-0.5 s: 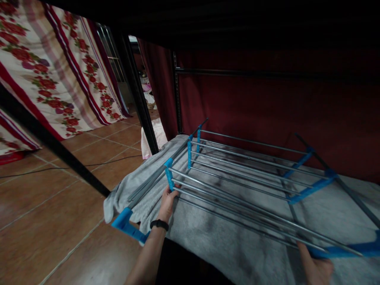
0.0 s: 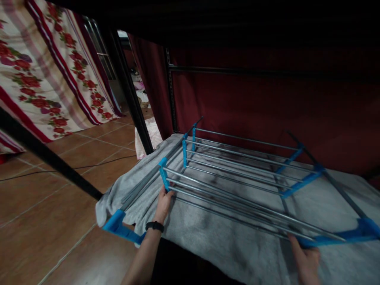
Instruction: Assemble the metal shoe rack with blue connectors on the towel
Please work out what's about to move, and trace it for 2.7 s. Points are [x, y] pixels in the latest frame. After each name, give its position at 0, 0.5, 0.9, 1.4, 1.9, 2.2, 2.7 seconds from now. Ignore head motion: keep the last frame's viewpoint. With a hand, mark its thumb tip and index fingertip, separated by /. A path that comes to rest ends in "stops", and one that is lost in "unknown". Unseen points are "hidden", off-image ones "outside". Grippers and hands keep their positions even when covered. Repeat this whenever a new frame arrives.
left hand: [171, 192]/[172, 186] [170, 201]/[171, 193] [170, 200]/[172, 194] [173, 196]/[172, 191] unknown

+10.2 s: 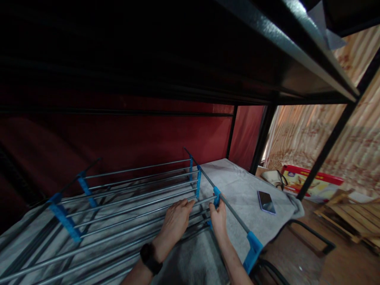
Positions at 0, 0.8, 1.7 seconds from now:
metal shoe rack with blue connectors: [148, 211] [147, 213] [143, 217]

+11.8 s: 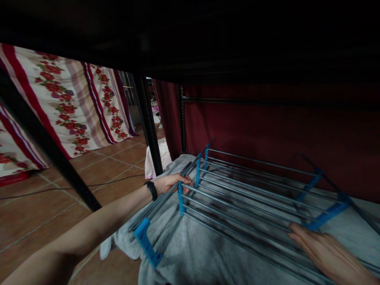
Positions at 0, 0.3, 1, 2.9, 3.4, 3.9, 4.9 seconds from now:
metal shoe rack with blue connectors: [245, 203] [245, 203] [245, 203] [251, 203] [254, 203] [256, 199] [261, 201]
right hand: [299, 238]/[288, 237] [300, 238]/[288, 236] [295, 242]/[285, 233] [313, 241]/[302, 230] [336, 253]/[317, 232] [341, 255]/[325, 245] unknown

